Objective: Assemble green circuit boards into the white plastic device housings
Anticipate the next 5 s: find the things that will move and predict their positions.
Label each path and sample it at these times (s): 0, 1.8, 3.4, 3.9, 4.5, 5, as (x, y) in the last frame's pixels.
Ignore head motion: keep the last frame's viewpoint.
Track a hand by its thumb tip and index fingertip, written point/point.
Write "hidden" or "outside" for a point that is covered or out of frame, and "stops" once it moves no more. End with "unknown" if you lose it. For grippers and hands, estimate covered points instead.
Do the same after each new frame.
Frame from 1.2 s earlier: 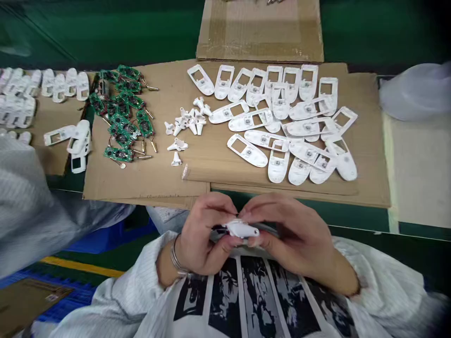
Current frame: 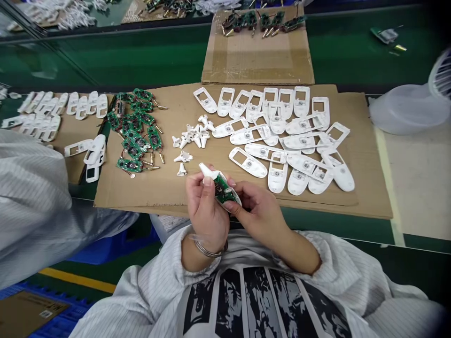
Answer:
white device housing with circuit board: (223, 187) (225, 188) (216, 161) (214, 167) stops
right hand: (223, 201)/(225, 196) (224, 216)/(218, 185) (212, 182)/(221, 175) (216, 188)/(218, 176) (218, 195)/(221, 177) (219, 192)/(222, 176)

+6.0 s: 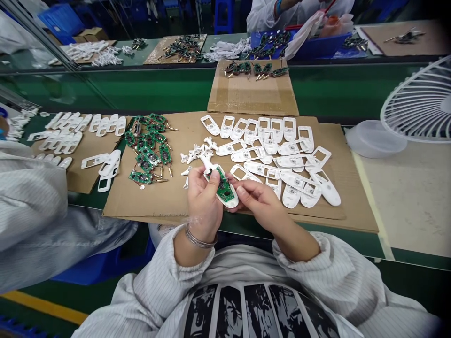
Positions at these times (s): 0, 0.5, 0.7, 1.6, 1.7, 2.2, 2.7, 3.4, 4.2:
white device housing with circuit board: (223, 187) (224, 186) (224, 186) (224, 188) (224, 188) (219, 188) (213, 187) (150, 182) hidden
left hand: (222, 168)/(208, 169) (223, 168)/(210, 168) (224, 170)/(210, 169) (222, 194)/(216, 183) (222, 194)/(217, 183) (216, 187)/(217, 181) (206, 184)/(209, 178) (144, 180)/(147, 172) (200, 179)/(202, 165)
right hand: (233, 191)/(228, 194) (238, 188)/(230, 196) (231, 194)/(229, 193) (238, 202)/(234, 198) (236, 203)/(233, 199) (227, 215)/(227, 198) (229, 213)/(225, 200) (231, 174)/(228, 175) (185, 222)/(192, 217)

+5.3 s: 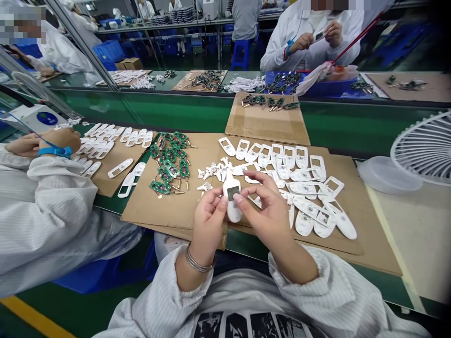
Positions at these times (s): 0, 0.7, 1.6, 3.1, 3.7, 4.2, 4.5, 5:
white device housing with circuit board: (233, 198) (236, 194) (240, 199) (256, 224) (264, 235) (266, 211) (264, 203) (209, 109)
left hand: (227, 195)/(228, 189) (232, 198)/(228, 188) (235, 197)/(233, 191) (252, 207)/(249, 200) (273, 233)/(256, 214) (277, 224)/(256, 193) (273, 215)/(256, 186) (214, 110)/(210, 109)
right hand: (236, 197)/(239, 200) (240, 191)/(243, 196) (242, 190)/(243, 182) (241, 197)/(244, 195) (262, 204)/(257, 206) (271, 214)/(268, 203) (274, 201)/(271, 198) (290, 180)/(283, 184)

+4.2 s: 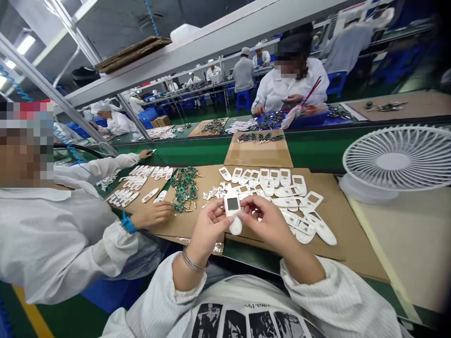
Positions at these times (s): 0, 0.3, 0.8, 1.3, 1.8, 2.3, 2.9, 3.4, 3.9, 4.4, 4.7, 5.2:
white device housing with circuit board: (233, 210) (233, 206) (211, 149) (210, 150) (194, 152) stops
green circuit board with display: hidden hidden hidden hidden hidden (181, 189) (199, 183) (219, 170) (218, 165) stops
left hand: (237, 216)/(231, 201) (236, 211)/(232, 197) (215, 149)/(213, 148) (215, 154)/(211, 151) (210, 171)/(210, 167) (192, 201)/(191, 204) (195, 193)/(194, 201) (221, 190)/(222, 180) (222, 187)/(223, 174) (220, 192)/(219, 178) (218, 181)/(225, 177) (217, 180)/(228, 178)
right hand: (239, 213)/(240, 208) (242, 205)/(243, 205) (266, 195)/(264, 199) unknown

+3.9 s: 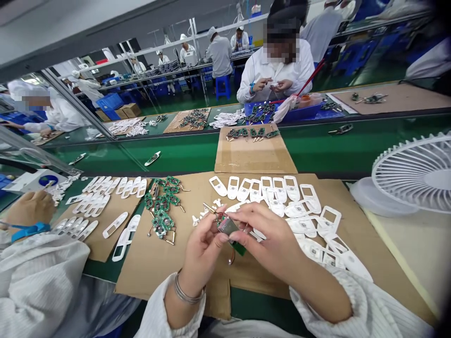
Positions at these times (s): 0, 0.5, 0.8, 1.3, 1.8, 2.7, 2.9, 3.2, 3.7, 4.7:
green circuit board with display: (231, 232) (230, 240) (232, 238) (229, 236) (225, 238) (230, 243) (224, 238) (215, 228) (217, 207) (217, 208)
left hand: (226, 234)/(225, 211) (225, 246)/(222, 224) (221, 228)/(228, 213) (219, 227)/(233, 214) (221, 231)/(227, 217) (221, 227)/(225, 219) (215, 226)/(219, 219) (210, 217)/(215, 215) (220, 213)/(220, 202) (218, 218)/(218, 207)
right hand: (233, 231)/(226, 214) (228, 229)/(236, 228) (236, 219)/(239, 224) (236, 217)/(233, 217) (238, 221)/(243, 233) (236, 227)/(230, 235) (229, 229)/(226, 233) (246, 228)/(246, 240) (212, 244)/(215, 243) (212, 248)/(213, 241)

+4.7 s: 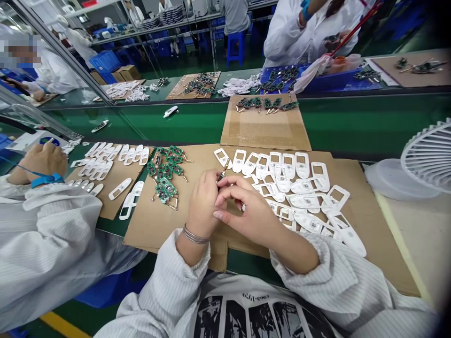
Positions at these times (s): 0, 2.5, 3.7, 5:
green circuit board with display: (221, 177) (220, 217) (223, 217) (222, 211)
small white plastic probe tip: hidden (251, 187) (242, 208) (242, 207)
left hand: (221, 188)/(222, 177) (221, 208)/(219, 201) (227, 221)/(230, 208) (228, 218)/(237, 207)
right hand: (214, 213)/(216, 207) (249, 191)/(246, 185) (243, 209)/(238, 207) (245, 206)/(239, 204)

